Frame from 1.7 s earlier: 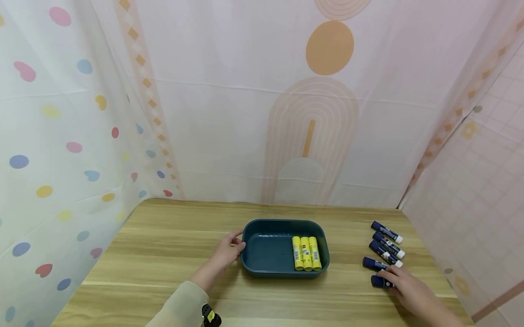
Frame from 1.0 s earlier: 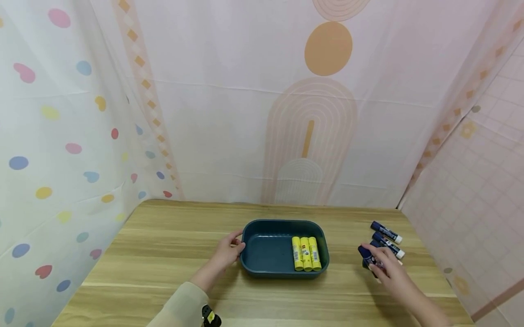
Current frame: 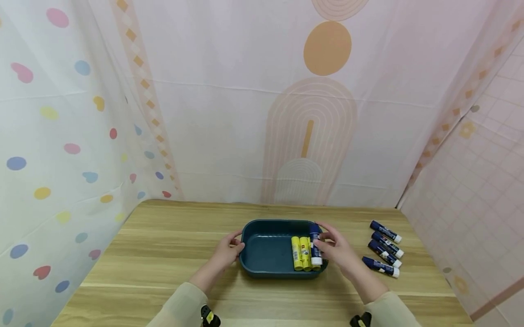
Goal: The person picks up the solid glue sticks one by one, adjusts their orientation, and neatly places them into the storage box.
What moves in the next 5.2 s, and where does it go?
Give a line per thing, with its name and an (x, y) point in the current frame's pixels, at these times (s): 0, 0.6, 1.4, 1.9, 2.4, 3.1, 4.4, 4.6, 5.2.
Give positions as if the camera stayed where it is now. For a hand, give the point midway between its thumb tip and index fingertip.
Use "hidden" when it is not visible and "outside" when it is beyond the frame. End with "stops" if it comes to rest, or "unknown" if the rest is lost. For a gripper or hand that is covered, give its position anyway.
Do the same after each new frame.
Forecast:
dark blue glue stick: (315, 244) (283, 247) (284, 253) hidden hidden (288, 255) stops
dark blue glue stick: (381, 267) (381, 267) (381, 267) (381, 267) (381, 267) (381, 267) (379, 266) (378, 266) (372, 256)
right hand: (303, 230) (269, 233) (270, 240) (273, 243) (268, 241) (295, 235) (358, 260) (359, 260) (351, 250)

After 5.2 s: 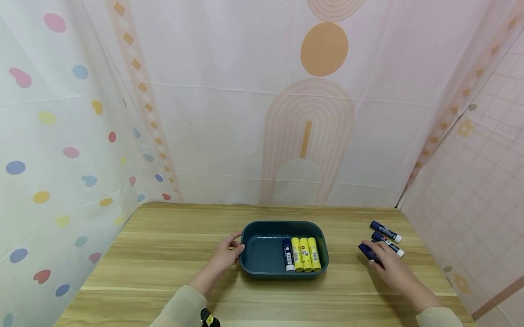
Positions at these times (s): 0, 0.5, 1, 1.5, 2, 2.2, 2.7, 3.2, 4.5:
dark blue glue stick: (372, 256) (358, 251) (336, 244) (308, 244) (283, 248) (280, 250) (278, 253) hidden (279, 255)
right hand: (351, 250) (341, 239) (321, 232) (293, 233) (269, 237) (265, 239) (263, 241) (262, 243) (325, 231)

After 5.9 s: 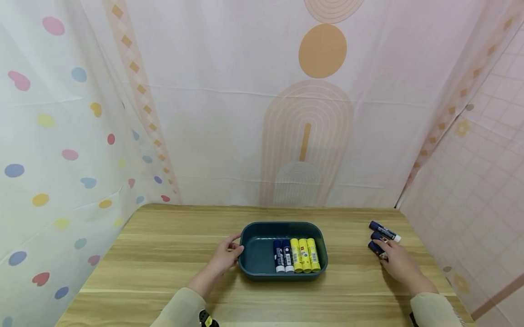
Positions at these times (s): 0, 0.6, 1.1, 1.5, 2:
dark blue glue stick: (382, 253) (379, 251) (363, 247) (349, 244) (322, 243)
right hand: (363, 249) (360, 245) (346, 238) (332, 235) (306, 233)

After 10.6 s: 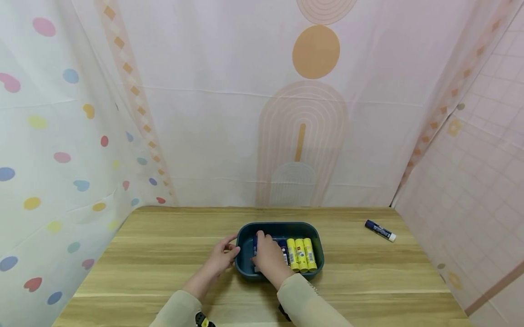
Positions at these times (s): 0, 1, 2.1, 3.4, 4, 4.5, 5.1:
dark blue glue stick: (380, 231) (380, 231) (380, 231) (375, 233) (366, 230) (347, 230) (304, 237)
right hand: (243, 244) (245, 242) (341, 220) (359, 229) (348, 222) (332, 220) (289, 225)

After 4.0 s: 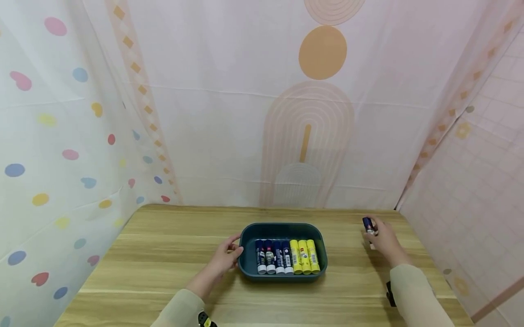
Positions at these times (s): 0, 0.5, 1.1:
dark blue glue stick: (370, 233) (350, 233) (307, 238)
right hand: (352, 224) (336, 222) (292, 226)

